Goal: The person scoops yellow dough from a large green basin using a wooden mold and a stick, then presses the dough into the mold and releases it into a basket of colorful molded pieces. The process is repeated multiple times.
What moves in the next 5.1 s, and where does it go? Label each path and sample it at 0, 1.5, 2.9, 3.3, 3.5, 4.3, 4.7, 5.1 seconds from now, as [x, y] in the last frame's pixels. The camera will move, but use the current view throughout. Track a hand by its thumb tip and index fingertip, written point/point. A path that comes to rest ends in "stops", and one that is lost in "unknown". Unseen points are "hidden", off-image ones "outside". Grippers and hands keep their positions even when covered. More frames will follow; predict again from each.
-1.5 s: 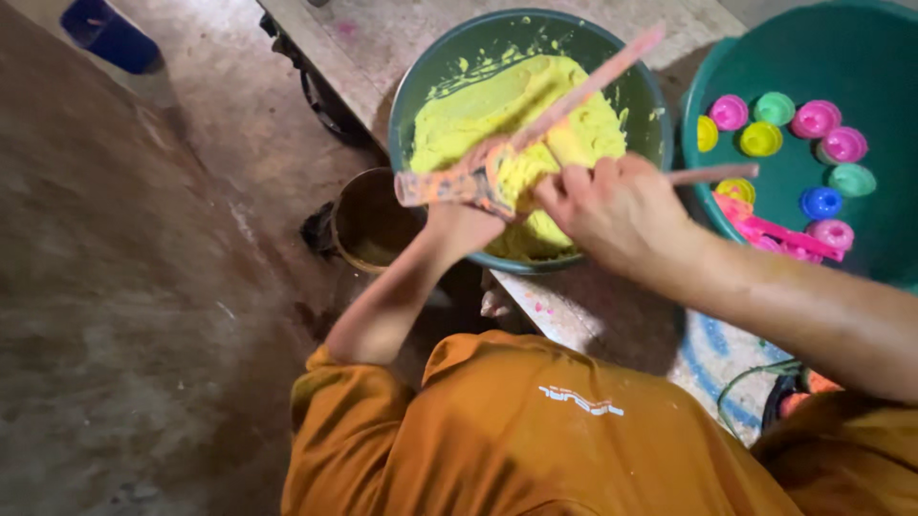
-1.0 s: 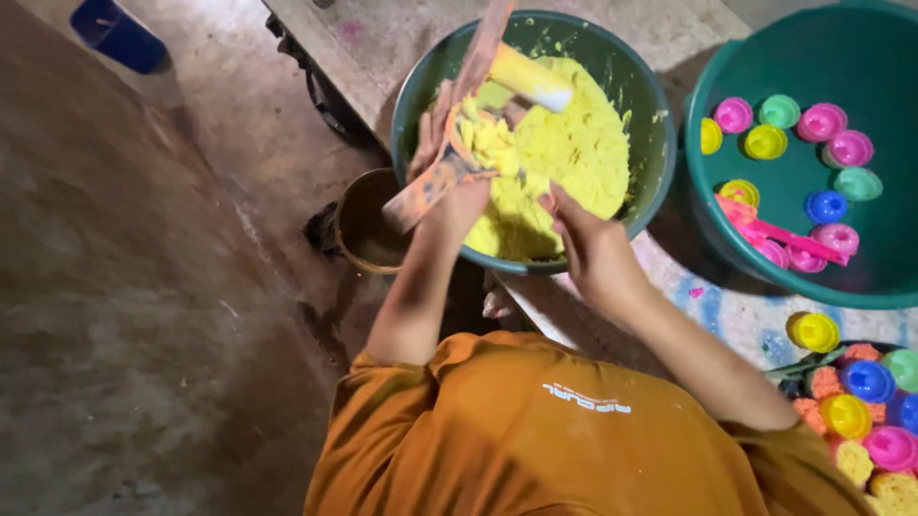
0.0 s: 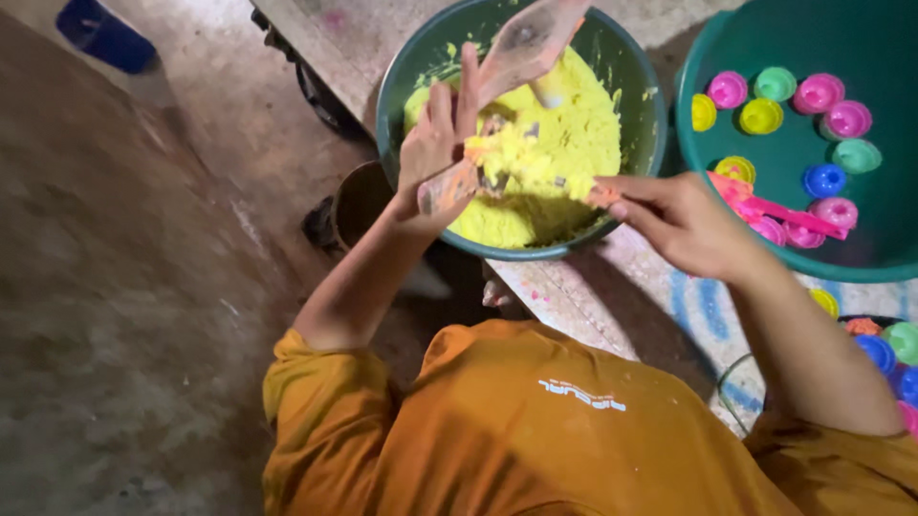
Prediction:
wooden dough press: [488, 136] [466, 167] [496, 163] [465, 182] [497, 176] [465, 135] [421, 84] [824, 348]
long wooden spatula stick: [581, 189] [701, 219] [686, 154] [682, 221] [681, 201] [576, 182] [563, 195] [658, 217]
left hand: [472, 138]/[458, 64] [491, 190]/[483, 142] [531, 194]/[513, 131] [510, 209]/[509, 168] [519, 220]/[516, 169] [495, 146]/[482, 102] [464, 101]/[450, 70] [723, 388]/[756, 348]
right hand: [624, 205]/[608, 185] [637, 227]/[624, 203] [600, 194]/[585, 176] [660, 233]/[644, 212] [615, 224]/[613, 210] [587, 207]/[575, 196] [593, 224]/[570, 204] outside

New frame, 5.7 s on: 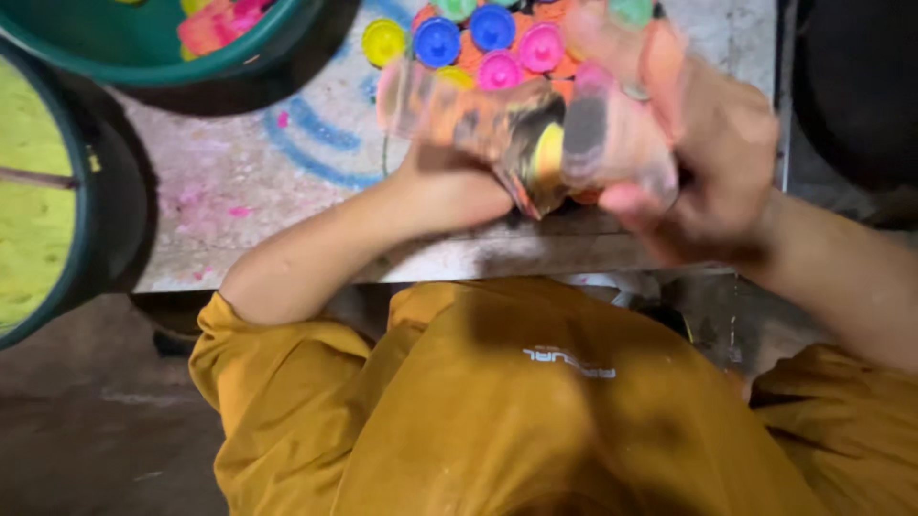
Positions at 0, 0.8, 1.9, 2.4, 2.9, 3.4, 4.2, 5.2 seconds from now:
wooden dough press: [552, 143] [600, 86] [541, 26] [548, 29] [550, 24] outside outside outside
left hand: [564, 194]/[584, 95] [418, 5]/outside [465, 7]/outside outside outside outside [445, 56]/[457, 32] outside
right hand: [613, 167]/[633, 45] [735, 135]/[693, 166] [620, 63]/[602, 106] [604, 55]/[594, 104] [591, 40]/[591, 99] [619, 11]/[607, 62] [690, 4]/[639, 22] outside/[563, 27]

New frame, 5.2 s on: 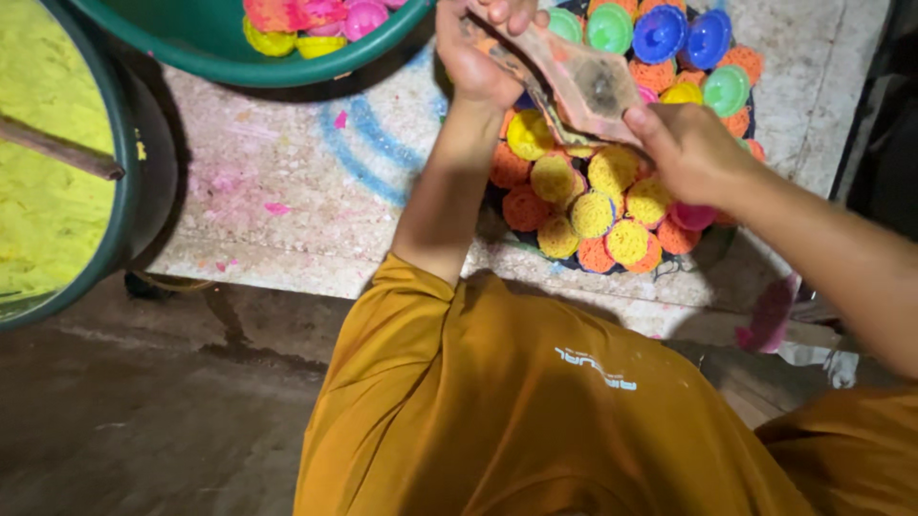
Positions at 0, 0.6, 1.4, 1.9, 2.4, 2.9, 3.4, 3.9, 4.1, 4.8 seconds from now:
wooden dough press: [574, 86] [566, 81] [571, 64] [640, 58] [400, 426] outside outside outside outside outside
long wooden spatula stick: [55, 146] [55, 146] [55, 146] [55, 146] [55, 146] [55, 146] [55, 146] outside outside outside
left hand: outside/[484, 15] outside/[472, 10] outside [505, 149]/[500, 80] [500, 409]/[504, 390] outside outside outside outside outside
right hand: [638, 115]/[648, 151] [620, 110]/[631, 149] [631, 97]/[645, 129] [673, 109]/[658, 143] [520, 412]/[554, 364] outside outside outside outside outside

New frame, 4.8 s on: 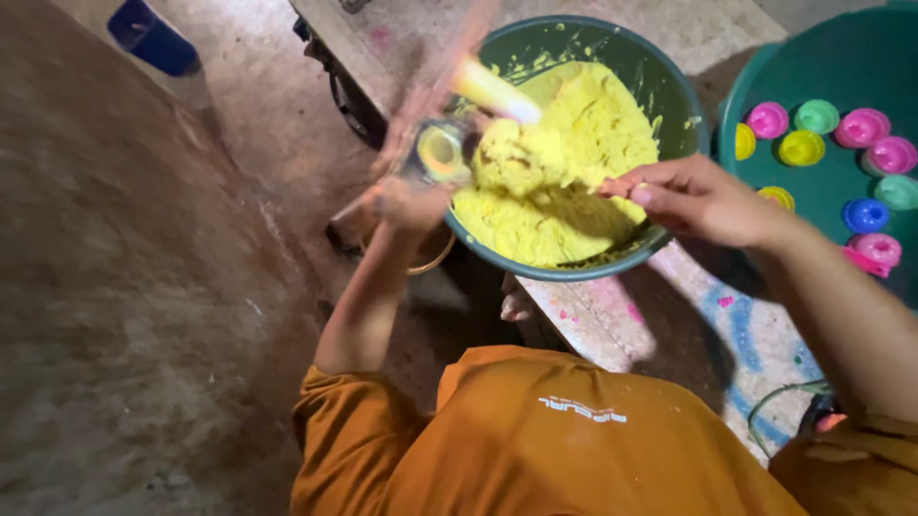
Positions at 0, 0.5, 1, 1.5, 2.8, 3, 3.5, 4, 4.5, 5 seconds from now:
wooden dough press: [438, 136] [524, 204] [515, 202] [521, 194] [497, 174] [451, 154] [476, 143] [436, 101] [805, 377] outside
long wooden spatula stick: [595, 186] [664, 221] [671, 233] [690, 244] [688, 218] [596, 162] [577, 159] [596, 159] [626, 129] [626, 129]
left hand: [462, 159]/[452, 126] [534, 232]/[539, 177] [527, 215]/[531, 162] [530, 204]/[528, 142] [493, 167]/[482, 131] [482, 149]/[466, 113] [488, 140]/[471, 99] [479, 139]/[478, 136] [734, 396]/[761, 358] outside
right hand: [628, 201]/[604, 191] [609, 241]/[594, 220] [605, 244]/[602, 225] [616, 243]/[608, 220] [617, 230]/[611, 216] [625, 190]/[616, 155] [597, 198]/[582, 182] [615, 180]/[611, 136] outside outside

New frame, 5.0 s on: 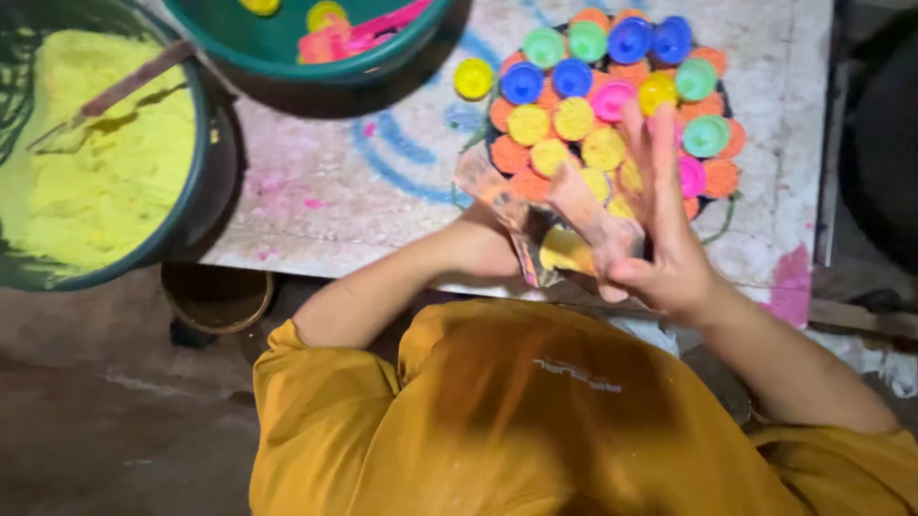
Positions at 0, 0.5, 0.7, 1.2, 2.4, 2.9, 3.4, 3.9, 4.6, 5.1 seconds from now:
wooden dough press: [562, 232] [845, 95] [789, 59] [736, 24] [747, 189] [637, 153] [601, 146] [593, 148] [599, 135] [624, 137]
round tray of colorful molded pieces: [614, 126] [614, 126] [614, 126] [597, 137] hidden [578, 98] stops
left hand: [565, 265]/[584, 230] [495, 184]/[488, 163] [501, 216]/[496, 193] [484, 210]/[475, 195] unknown
right hand: [614, 278]/[621, 167] [785, 179]/[803, 137] [765, 105]/[785, 77] [719, 81]/[722, 39] [697, 273]/[685, 235] [713, 193]/[655, 222] [663, 186]/[624, 219] [655, 183]/[623, 224] [657, 166]/[632, 212] [673, 173]/[638, 196]

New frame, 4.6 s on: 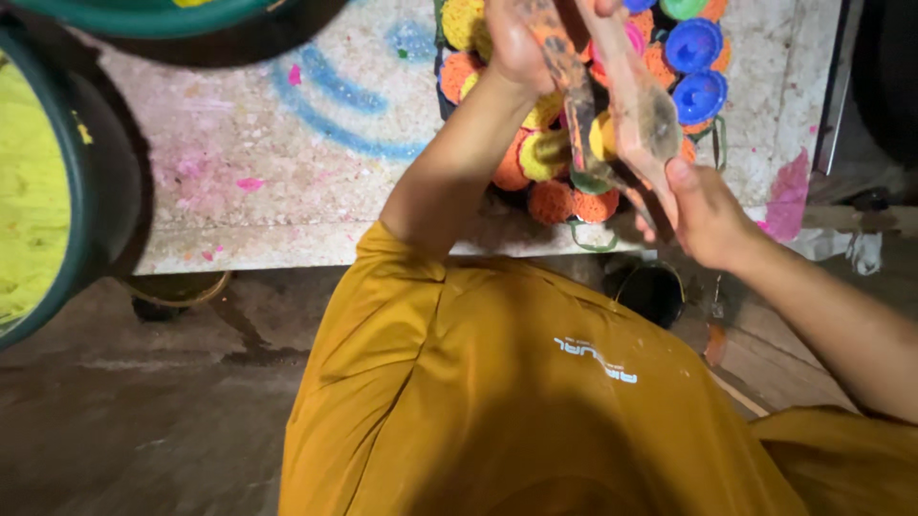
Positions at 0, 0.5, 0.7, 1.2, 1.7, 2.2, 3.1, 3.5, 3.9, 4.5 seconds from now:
wooden dough press: [617, 115] [647, 115] [681, 97] [648, 82] [648, 60] [653, 52] [665, 24] [722, 35] [464, 357] outside
left hand: outside [544, 11]/[577, 57] [549, 86]/[552, 67] outside outside outside outside [587, 121]/[598, 35] [523, 392]/[554, 365] outside
right hand: [687, 161]/[644, 201] [709, 175]/[654, 185] [736, 174]/[674, 172] [718, 115]/[678, 176] [698, 95]/[688, 136] [709, 81]/[707, 126] [735, 66]/[721, 113] [775, 94]/[721, 125] [574, 388]/[598, 314] outside

